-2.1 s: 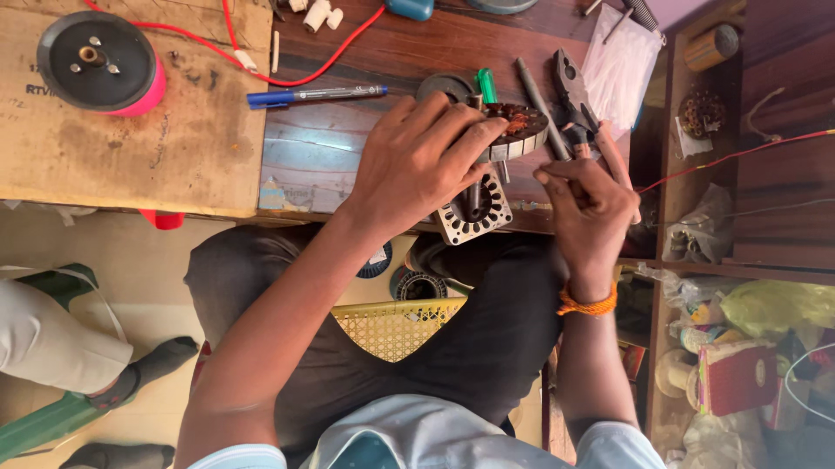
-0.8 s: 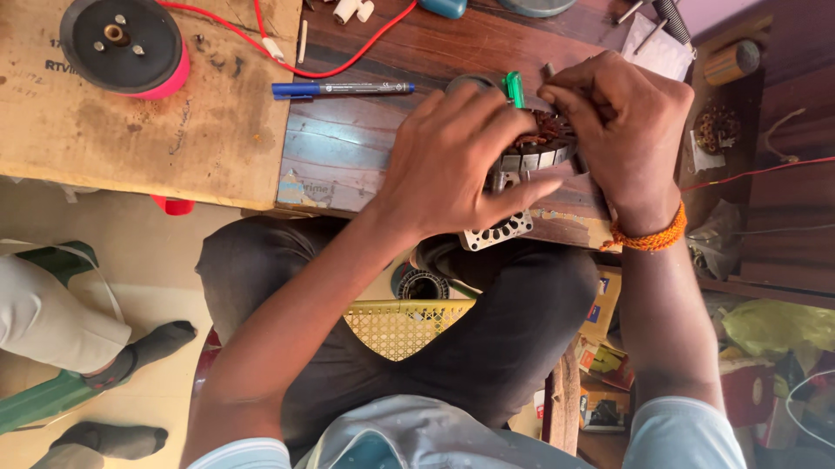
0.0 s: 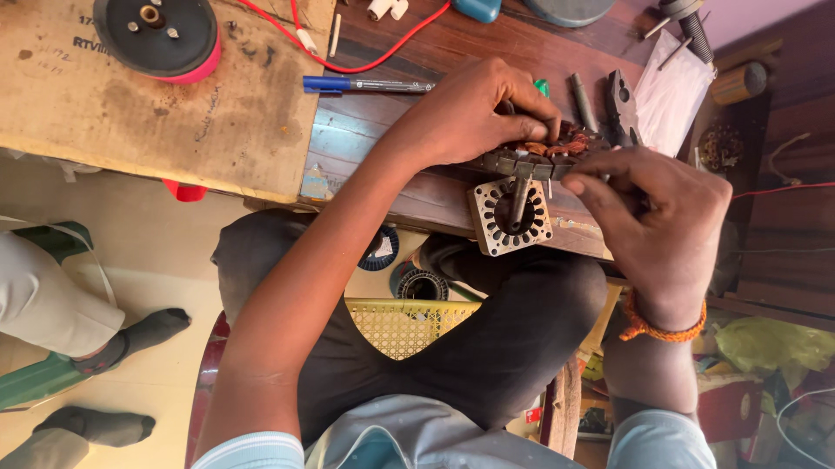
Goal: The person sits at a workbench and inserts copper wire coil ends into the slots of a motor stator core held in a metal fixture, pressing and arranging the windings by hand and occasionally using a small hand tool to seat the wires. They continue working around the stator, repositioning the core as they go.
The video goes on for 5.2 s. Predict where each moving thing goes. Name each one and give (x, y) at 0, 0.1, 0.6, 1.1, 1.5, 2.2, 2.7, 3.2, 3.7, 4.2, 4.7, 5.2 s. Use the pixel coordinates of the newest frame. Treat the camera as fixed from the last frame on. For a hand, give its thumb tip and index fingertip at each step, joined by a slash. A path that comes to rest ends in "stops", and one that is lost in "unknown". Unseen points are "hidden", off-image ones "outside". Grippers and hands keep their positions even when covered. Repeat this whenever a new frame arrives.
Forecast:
round stator with copper windings and shaft: (541, 154) (543, 153) (545, 151) (536, 151) (541, 143) (536, 131) (533, 124) (535, 133) (541, 134) (549, 136) (531, 134) (548, 139)
left hand: (540, 137)/(553, 126) (541, 136)/(555, 127) (542, 135)/(555, 126) (528, 144)/(544, 136) (543, 184)/(555, 132) (521, 161)/(558, 120) (521, 139)/(527, 94) (519, 156)/(529, 72) (527, 162)/(559, 48) (565, 103)/(575, 88) (538, 117)/(551, 109) (555, 127)/(553, 116)
right hand: (572, 173)/(583, 162) (572, 176)/(583, 166) (600, 189)/(601, 175) (544, 206)/(537, 192) (562, 212)/(545, 194) (552, 201)/(526, 169) (580, 168)/(563, 145) (596, 160)/(595, 155) (615, 87)/(608, 73) (607, 48)/(621, 46) (551, 170)/(556, 160) (537, 190)/(521, 174)

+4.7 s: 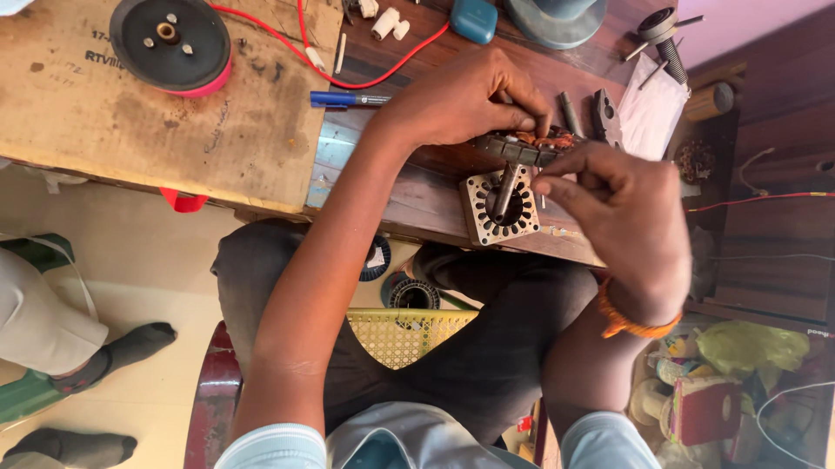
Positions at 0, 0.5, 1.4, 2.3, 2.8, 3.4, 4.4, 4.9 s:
round stator with copper windings and shaft: (524, 147) (541, 152) (550, 149) (552, 150) (552, 150) (554, 149) (543, 149) (552, 149)
left hand: (531, 131)/(543, 125) (548, 141)/(545, 130) (530, 176)/(550, 132) (531, 173)/(537, 132) (535, 177)/(542, 134) (538, 177)/(536, 134) (537, 130)/(549, 120) (544, 197)/(542, 124)
right hand: (544, 182)/(549, 172) (530, 200)/(515, 186) (614, 165)/(607, 161) (593, 129)/(587, 115) (602, 130)/(602, 123) (605, 92)/(596, 87) (551, 165)/(563, 162) (545, 190)/(560, 208)

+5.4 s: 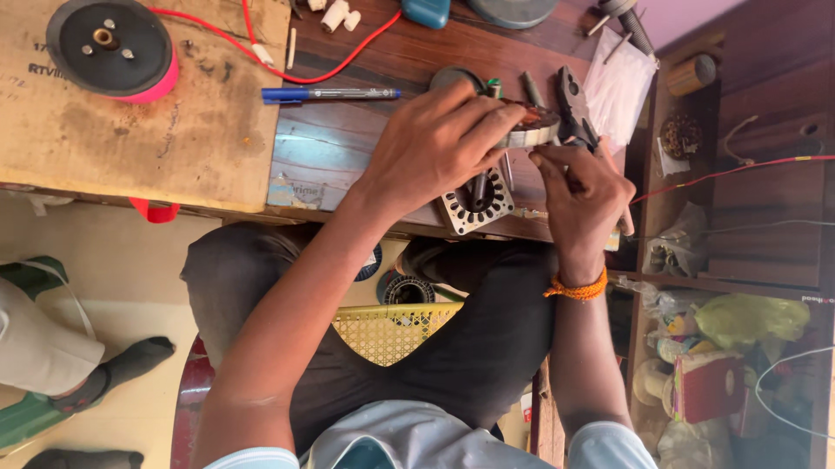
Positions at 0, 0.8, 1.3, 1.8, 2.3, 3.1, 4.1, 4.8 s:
left hand: (500, 148)/(519, 105) (507, 154)/(512, 110) (534, 166)/(518, 102) (518, 104)/(519, 92) (506, 116)/(518, 101) (495, 174)/(521, 109) (501, 152)/(506, 110) (528, 109)/(525, 96)
right hand: (542, 154)/(544, 147) (573, 143)/(568, 136) (548, 84)/(544, 80) (539, 92)/(556, 93) (518, 165)/(523, 160) (519, 169)/(517, 162) (555, 134)/(557, 138) (557, 80)/(573, 77)

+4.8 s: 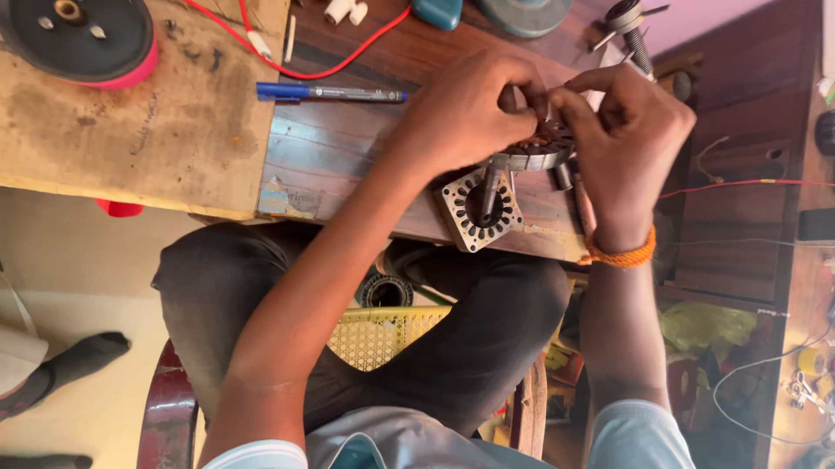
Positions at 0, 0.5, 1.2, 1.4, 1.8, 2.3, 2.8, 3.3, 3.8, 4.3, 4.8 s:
left hand: (532, 121)/(529, 107) (503, 134)/(519, 118) (523, 135)/(529, 119) (519, 194)/(548, 124) (502, 163)/(523, 120) (498, 165)/(524, 123) (500, 173)/(525, 130) (495, 179)/(515, 134) (535, 125)/(523, 92) (516, 134)/(521, 126) (515, 192)/(541, 127)
right hand: (564, 93)/(581, 93) (534, 174)/(550, 168) (509, 195)/(507, 193) (510, 186)/(526, 205) (531, 186)/(537, 185) (568, 161)/(570, 165) (571, 143)/(573, 142) (567, 112)/(573, 101) (545, 99)/(555, 90) (538, 181)/(548, 166) (503, 195)/(513, 203)

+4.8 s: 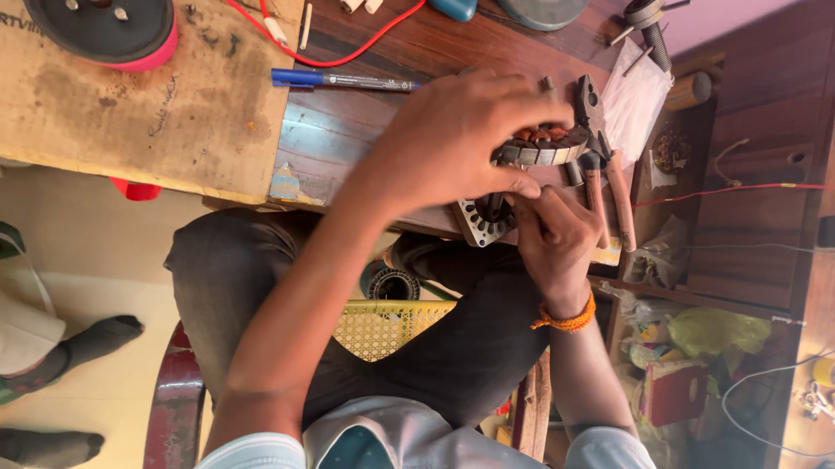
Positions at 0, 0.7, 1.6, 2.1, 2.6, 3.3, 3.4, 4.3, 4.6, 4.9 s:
round stator with copper windings and shaft: (539, 145) (532, 136) (541, 137) (515, 147) (524, 143) (527, 142) (527, 141) (537, 140) (536, 135) (535, 129)
left hand: (525, 186)/(554, 121) (502, 165)/(532, 118) (546, 177)/(536, 120) (520, 127)/(528, 113) (508, 131)/(516, 119) (516, 203)/(551, 119) (507, 205)/(550, 116) (533, 195)/(538, 116) (546, 173)/(530, 113) (520, 129)/(509, 96)
right hand: (514, 191)/(523, 199) (563, 160)/(571, 153) (567, 92)/(566, 83) (558, 139)/(570, 123) (525, 189)/(530, 190) (517, 189)/(518, 181) (518, 186)/(522, 179) (505, 208)/(513, 206) (504, 205)/(520, 205) (502, 213)/(507, 212)

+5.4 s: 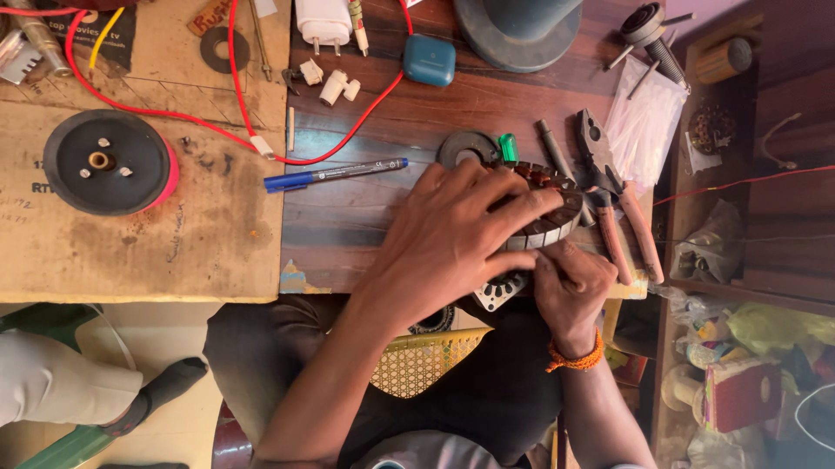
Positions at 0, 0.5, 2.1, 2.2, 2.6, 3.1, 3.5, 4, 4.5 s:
round stator with copper windings and shaft: (535, 208) (510, 194) hidden (454, 174) (502, 182) (512, 205) (512, 205) (514, 196) (513, 190)
square slotted metal core: (500, 288) (500, 288) (500, 288) (500, 288) (500, 288) (500, 288) (486, 254) stops
left hand: (528, 266)/(553, 193) (496, 243)/(520, 190) unknown
right hand: (537, 248)/(538, 248) (499, 257)/(490, 244) (462, 234)/(467, 220) (481, 241)/(489, 225) (546, 237)/(546, 236) (503, 292)/(535, 250) (461, 281)/(507, 233) (501, 221)/(507, 213) (530, 250)/(537, 237)

